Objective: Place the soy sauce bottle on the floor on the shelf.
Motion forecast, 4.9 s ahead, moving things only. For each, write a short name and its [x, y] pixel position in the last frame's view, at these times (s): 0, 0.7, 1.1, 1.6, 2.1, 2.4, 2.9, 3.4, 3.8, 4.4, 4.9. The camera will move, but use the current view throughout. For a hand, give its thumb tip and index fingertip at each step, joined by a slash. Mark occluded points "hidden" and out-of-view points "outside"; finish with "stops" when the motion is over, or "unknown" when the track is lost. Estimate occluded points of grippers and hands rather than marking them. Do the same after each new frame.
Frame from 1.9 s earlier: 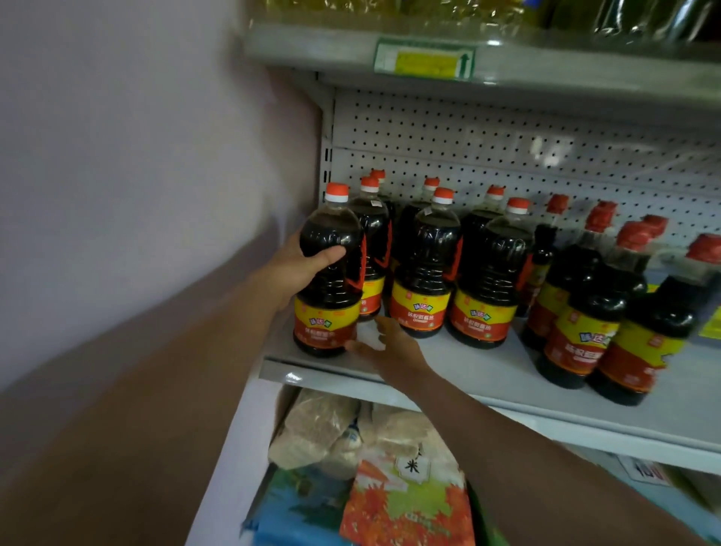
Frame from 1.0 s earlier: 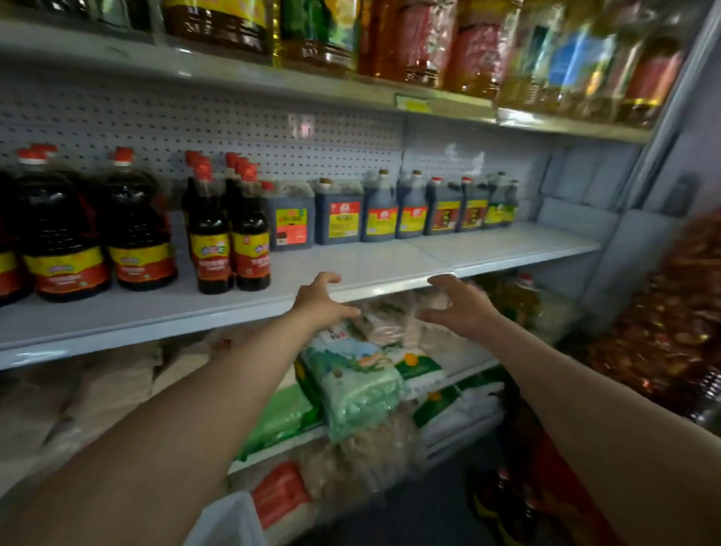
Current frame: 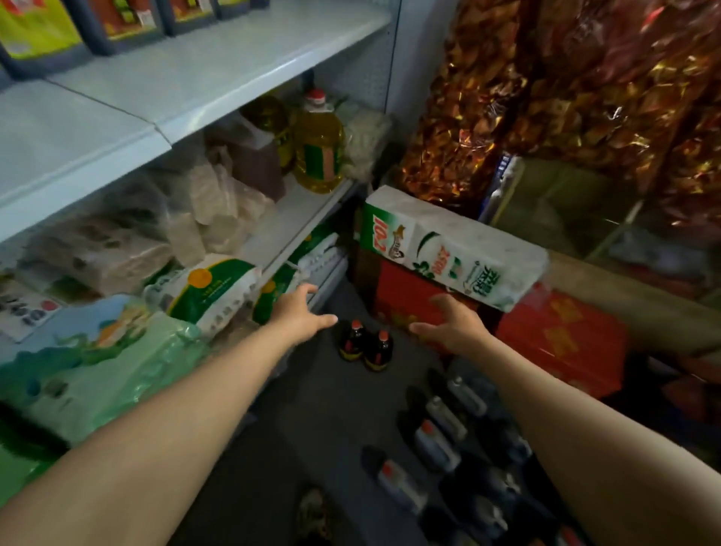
large round soy sauce bottle with red cap: [379, 350] [379, 350] [379, 350] [381, 351] [385, 359] [385, 360] [384, 359] stops
left hand: [337, 314]/[315, 287] [349, 341]/[341, 334] [373, 348]/[370, 336] [385, 346]/[375, 331] [398, 358]/[382, 337] [391, 364]/[385, 341] [383, 363]/[380, 343] [383, 366]/[381, 344] [381, 365]/[378, 353] stops
right hand: [407, 325]/[431, 299] [386, 352]/[400, 357] [386, 359]/[387, 363] [386, 358]/[393, 355] [388, 365]/[395, 361] [383, 368]/[394, 360] [383, 368]/[394, 359] [382, 365]/[391, 360] [379, 377]/[386, 369] [379, 376]/[384, 370] [381, 370]/[385, 367]

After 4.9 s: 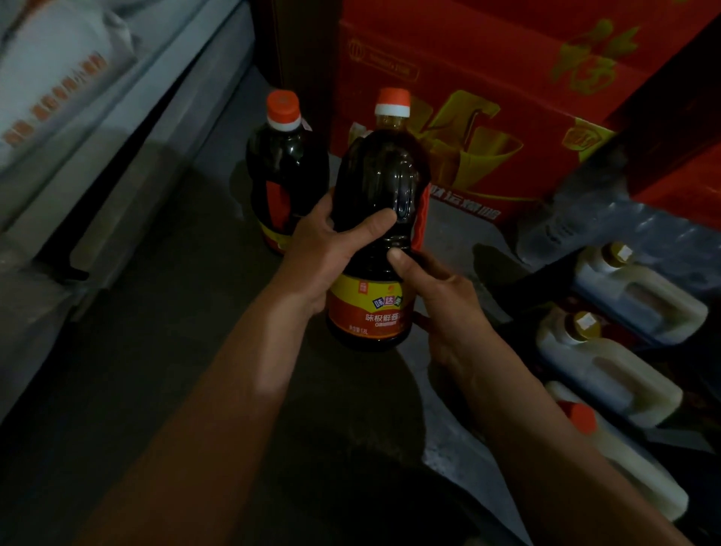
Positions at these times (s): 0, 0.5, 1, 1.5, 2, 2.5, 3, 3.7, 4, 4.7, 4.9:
large round soy sauce bottle with red cap: [379, 225] [387, 274] hidden hidden hidden hidden hidden hidden hidden hidden hidden
left hand: [389, 222]/[374, 192] [407, 249]/[377, 220] unknown
right hand: [393, 257]/[401, 245] [409, 313]/[408, 297] unknown

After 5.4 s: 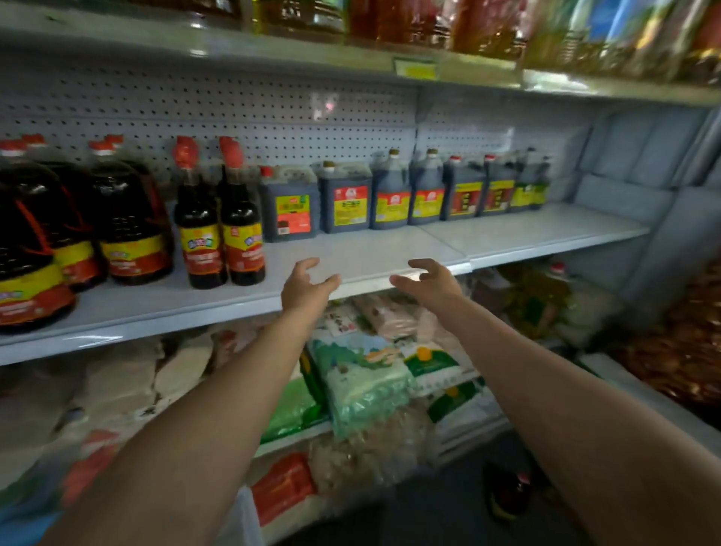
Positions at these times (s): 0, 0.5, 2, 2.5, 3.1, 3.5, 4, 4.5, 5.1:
large round soy sauce bottle with red cap: [509, 493] [509, 493] [509, 493] [523, 496] [521, 499] [526, 494] [538, 442] [574, 447] [459, 316]
left hand: [341, 275]/[319, 262] [515, 337]/[494, 309] [524, 470]/[514, 459] [530, 485]/[528, 474] [533, 478]/[529, 477] [523, 473]/[519, 464] [540, 430]/[544, 431] [588, 438]/[576, 413] [492, 287]/[463, 278]
right hand: [392, 277]/[408, 268] [555, 351]/[569, 325] [539, 493]/[540, 509] [527, 497]/[521, 509] [532, 486]/[522, 498] [542, 476]/[533, 483] [557, 424]/[544, 430] [595, 402]/[576, 427] [467, 357]/[466, 314]

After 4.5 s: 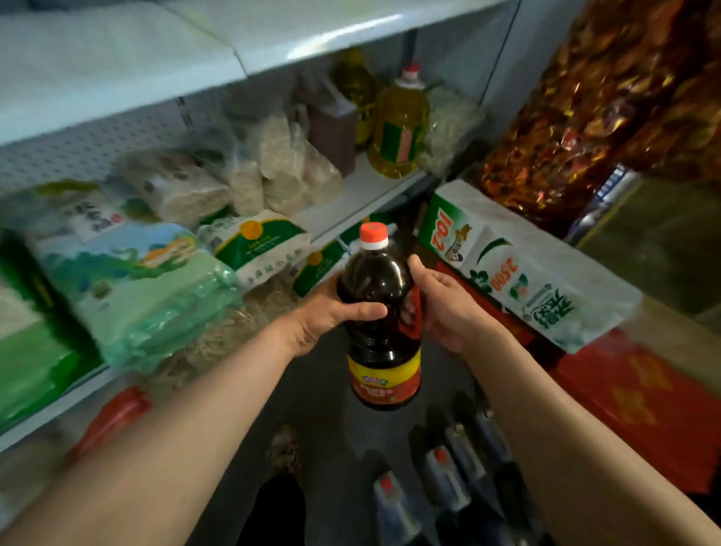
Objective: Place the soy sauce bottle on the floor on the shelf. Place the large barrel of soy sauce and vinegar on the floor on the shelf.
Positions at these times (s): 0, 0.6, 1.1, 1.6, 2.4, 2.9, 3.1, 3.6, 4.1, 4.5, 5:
right hand: [398, 256]/[389, 287] outside unknown

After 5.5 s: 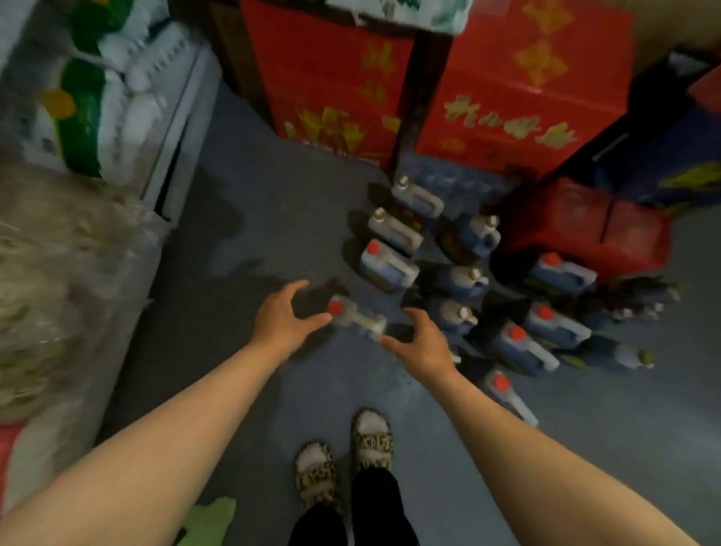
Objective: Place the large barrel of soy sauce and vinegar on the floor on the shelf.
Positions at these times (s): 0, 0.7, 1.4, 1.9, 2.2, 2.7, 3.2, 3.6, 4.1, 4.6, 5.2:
rectangular soy sauce jug with red cap: [356, 319] [355, 321] [357, 319] [348, 340] [331, 370] [299, 370] outside hidden hidden hidden hidden
left hand: [330, 319]/[308, 285] [337, 339]/[331, 293] [339, 335]/[340, 295] [340, 345]/[334, 325] [323, 361]/[315, 354] [286, 358]/[277, 350] unknown
right hand: [376, 336]/[404, 310] [362, 348]/[385, 314] [363, 348]/[378, 317] [358, 348]/[365, 333] [345, 359]/[348, 356] [312, 347]/[325, 355] outside unknown

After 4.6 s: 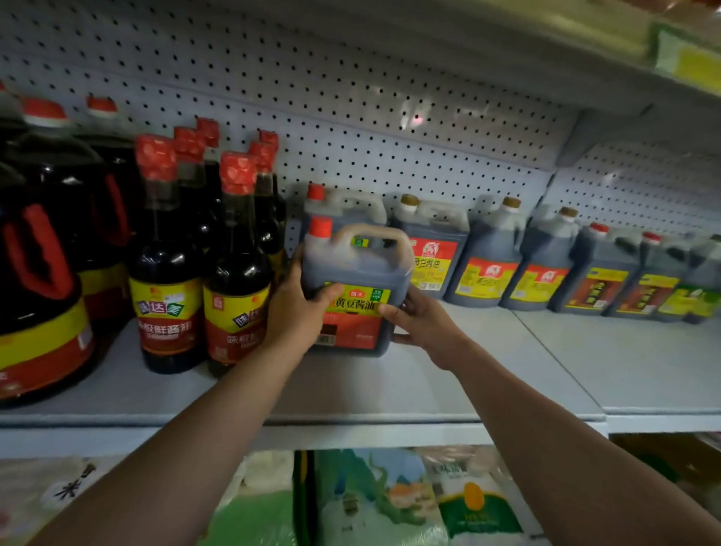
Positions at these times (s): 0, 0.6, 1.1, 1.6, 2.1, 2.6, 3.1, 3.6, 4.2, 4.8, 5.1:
rectangular soy sauce jug with red cap: [353, 288] [341, 271] [333, 273] [333, 273] hidden hidden hidden hidden hidden hidden hidden
left hand: [340, 284]/[304, 247] [328, 266]/[288, 234] [346, 264]/[283, 253] [638, 438]/[591, 377] outside outside outside outside outside outside outside
right hand: [380, 307]/[380, 285] [365, 291]/[366, 272] [416, 284]/[428, 280] [714, 500]/outside outside unknown

